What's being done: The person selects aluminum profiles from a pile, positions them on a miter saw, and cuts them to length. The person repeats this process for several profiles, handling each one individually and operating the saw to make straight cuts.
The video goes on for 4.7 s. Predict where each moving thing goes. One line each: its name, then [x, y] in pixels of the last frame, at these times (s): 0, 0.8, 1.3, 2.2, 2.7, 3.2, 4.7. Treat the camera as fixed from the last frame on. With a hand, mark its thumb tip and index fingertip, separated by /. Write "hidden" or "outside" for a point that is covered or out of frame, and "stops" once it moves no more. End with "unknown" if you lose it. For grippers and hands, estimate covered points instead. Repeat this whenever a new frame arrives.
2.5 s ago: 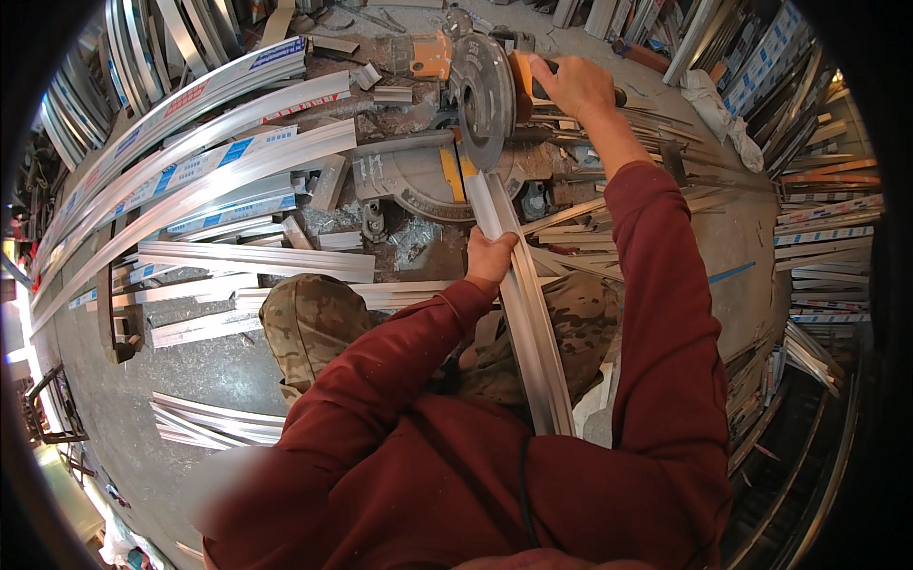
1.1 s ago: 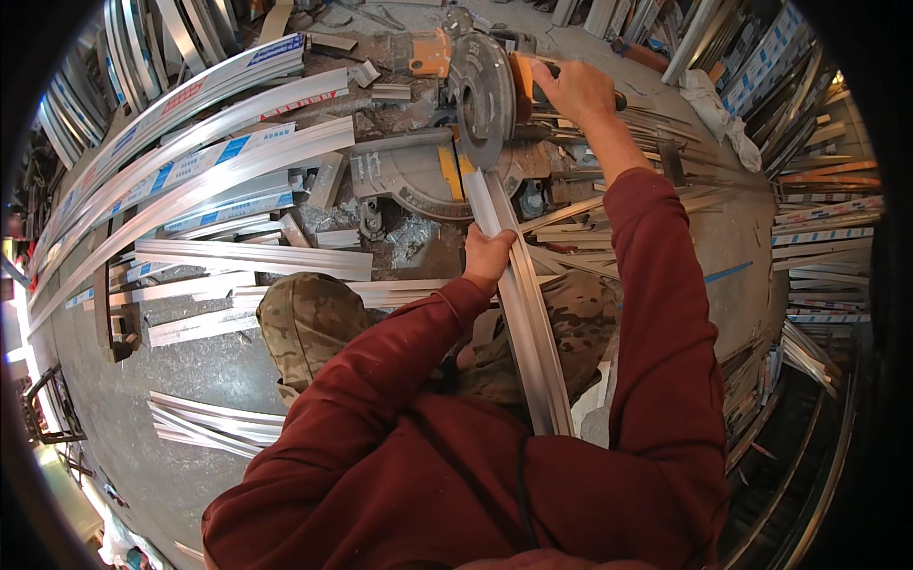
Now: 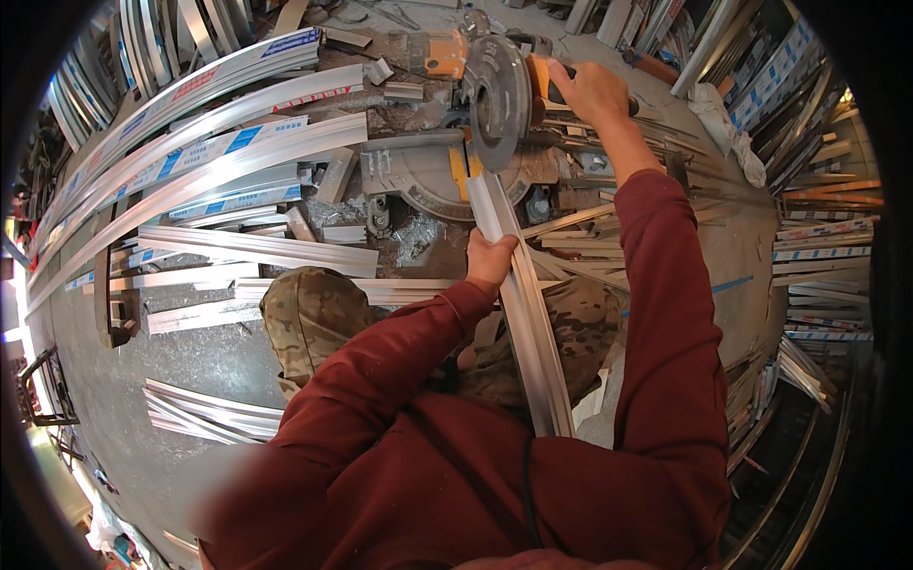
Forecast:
grooved aluminum profile: [532, 323] [532, 323] [533, 323] [533, 323] [533, 323] [532, 324] [539, 273]
orange and gray miter saw: [498, 94] [497, 96] [497, 94] [496, 94] [497, 94] [496, 93] [488, 67]
left hand: [512, 237]/[498, 230] [513, 238]/[499, 231] [514, 238]/[500, 230] [514, 236]/[499, 230] [514, 236]/[501, 229] [511, 237]/[498, 229] [508, 200]/[502, 192]
right hand: [547, 65]/[573, 84] [547, 70]/[567, 82] [549, 67]/[574, 89] [549, 67]/[573, 89] [549, 69]/[571, 84] [549, 68]/[571, 88] [580, 220]/[573, 216]

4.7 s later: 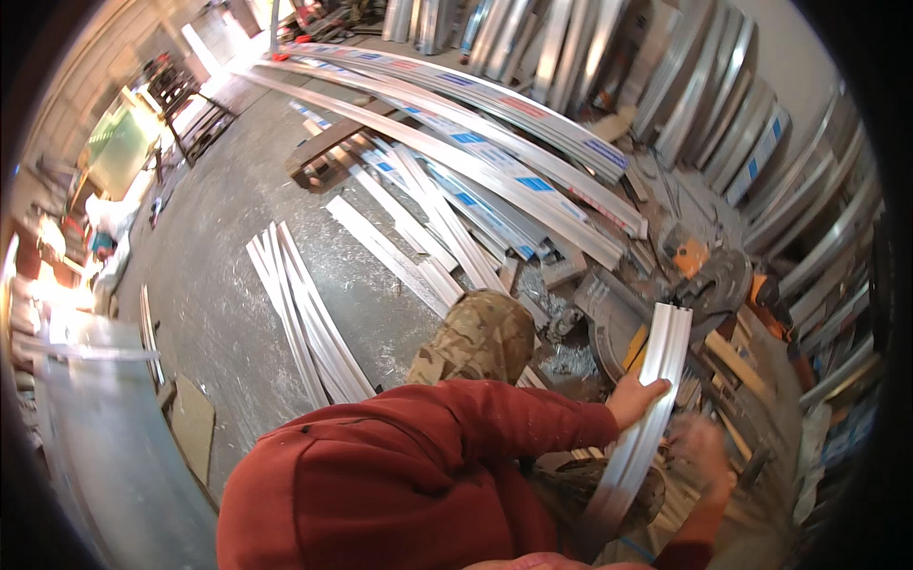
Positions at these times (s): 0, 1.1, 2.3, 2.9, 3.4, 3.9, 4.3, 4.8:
grooved aluminum profile: [638, 445] [643, 476] [643, 451] [627, 437] [373, 355] [278, 303] [328, 300] [325, 268]
left hand: [664, 382]/[661, 375] [595, 340]/[617, 352] [636, 404]/[633, 409] [628, 390]/[625, 409] [373, 185]/[407, 192] [379, 290]/[386, 287] [363, 334]/[352, 332] [480, 337]/[496, 322]
right hand: [693, 426]/[687, 423] outside/[671, 555] [751, 300]/[754, 326] [771, 281]/[772, 293] [604, 518]/[617, 477] [391, 353]/[403, 317] [532, 377]/[533, 357] [621, 448]/[621, 443]

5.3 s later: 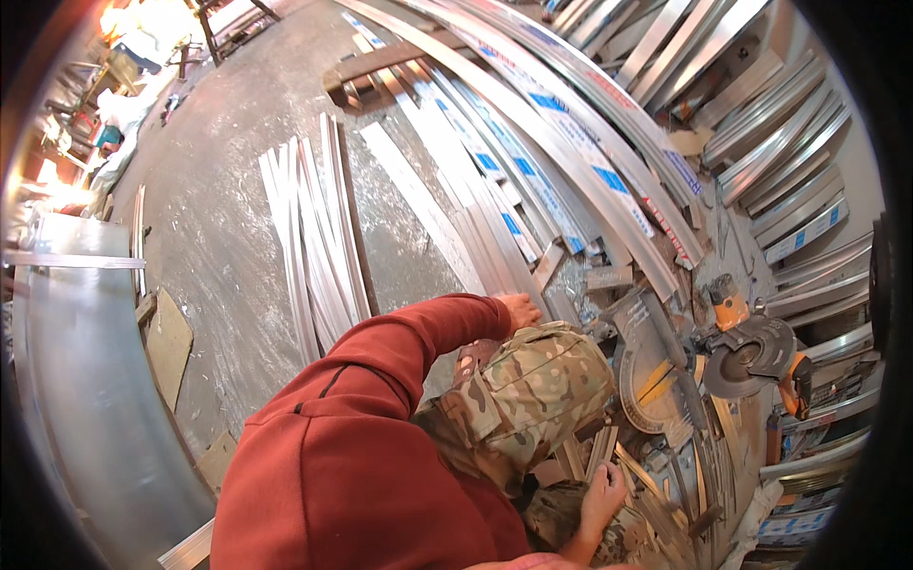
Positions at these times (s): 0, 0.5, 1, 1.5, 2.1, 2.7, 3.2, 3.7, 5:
grooved aluminum profile: [492, 242] [609, 296] [677, 456] [680, 449] [641, 435] [674, 408] [679, 410] [680, 406] [688, 406]
orange and gray miter saw: [749, 356] [749, 356] [749, 356] [749, 356] [749, 356] [749, 356] [749, 356] [749, 356] [737, 372]
left hand: [523, 324]/[527, 320] [599, 297]/[605, 294] [593, 273]/[627, 268] [574, 255]/[599, 246] [589, 345]/[603, 323] [611, 302]/[606, 290] [625, 310]/[620, 304] [632, 323]/[626, 308] [761, 423]/[764, 398]
right hand: [604, 464]/[604, 462] [628, 464]/[613, 452] [704, 522]/[702, 491] [704, 520]/[706, 499] [665, 475]/[655, 466] [701, 441]/[687, 440] [700, 446]/[688, 444] [679, 419]/[700, 431] [677, 405]/[698, 417]

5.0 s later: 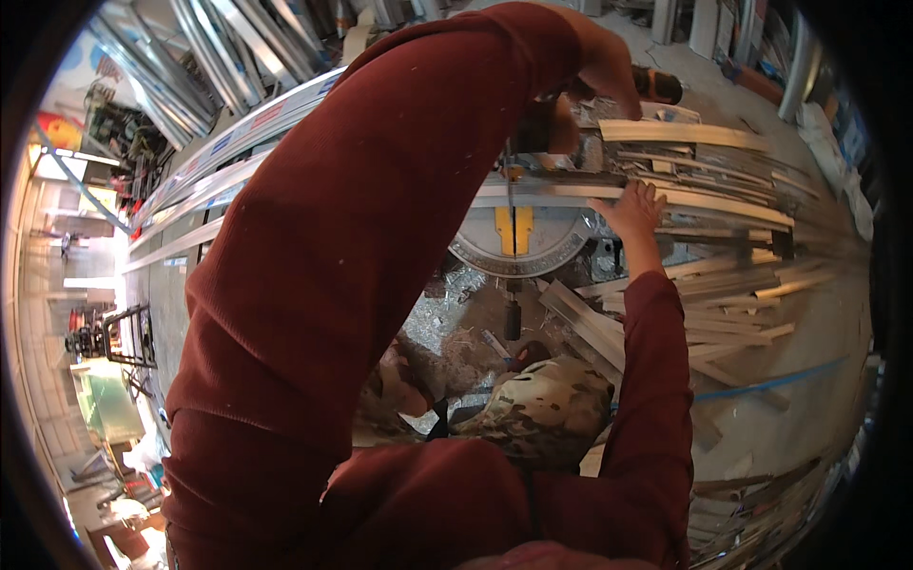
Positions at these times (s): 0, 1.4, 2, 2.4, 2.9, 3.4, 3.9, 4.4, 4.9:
grooved aluminum profile: [599, 192] [657, 199] [684, 201] [674, 198] [671, 199] [672, 199] [672, 199] [644, 199] [648, 205]
orange and gray miter saw: [535, 125] [506, 101] [519, 124] [513, 136] [520, 149] [521, 155] [522, 161] [506, 111] [504, 88]
short aluminum offcut: hidden hidden hidden hidden hidden hidden [473, 206] [473, 206] [492, 210]
left hand: [635, 119]/[596, 97] [626, 187]/[598, 153] [629, 211]/[626, 191] [607, 245]/[594, 216] [593, 274]/[591, 250] [589, 269]/[588, 258] [587, 277]/[587, 268] [550, 38]/[540, 12] [475, 234]/[476, 208]
right hand: [591, 203]/[635, 181] [591, 205]/[632, 186] [611, 199]/[633, 173] [607, 207]/[622, 186] [620, 197]/[627, 189] [619, 199]/[627, 188] [593, 207]/[629, 185] [597, 206]/[639, 182] [628, 212]/[643, 187]

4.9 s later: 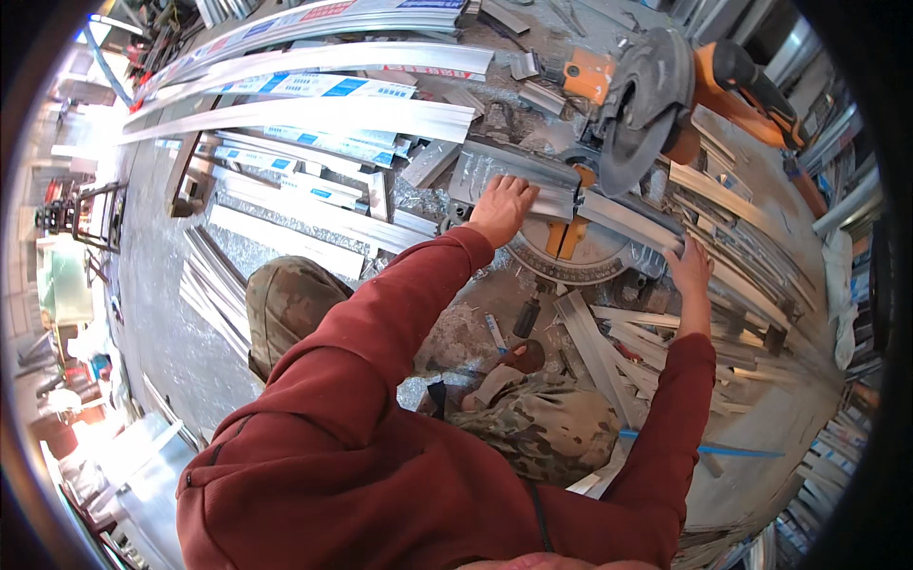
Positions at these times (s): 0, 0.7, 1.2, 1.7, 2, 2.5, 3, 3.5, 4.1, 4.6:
grooved aluminum profile: [685, 254] [631, 335] [648, 428] [547, 405] [548, 392] [548, 410] [552, 412] stops
orange and gray miter saw: [645, 103] [645, 103] [645, 103] [645, 103] [643, 104] [637, 137] [630, 153] stops
left hand: [519, 216]/[530, 190] [451, 190]/[426, 177] [539, 312]/[552, 270] [564, 308]/[579, 332] [572, 295]/[583, 311] [579, 319]/[585, 327] [587, 312]/[592, 320] [592, 309]/[596, 315] stops
right hand: [665, 251]/[686, 235] [615, 337]/[628, 314] [654, 424]/[653, 418] [719, 314]/[719, 318] [732, 63]/[759, 58] [705, 127]/[731, 149] [701, 146]/[721, 184] stops

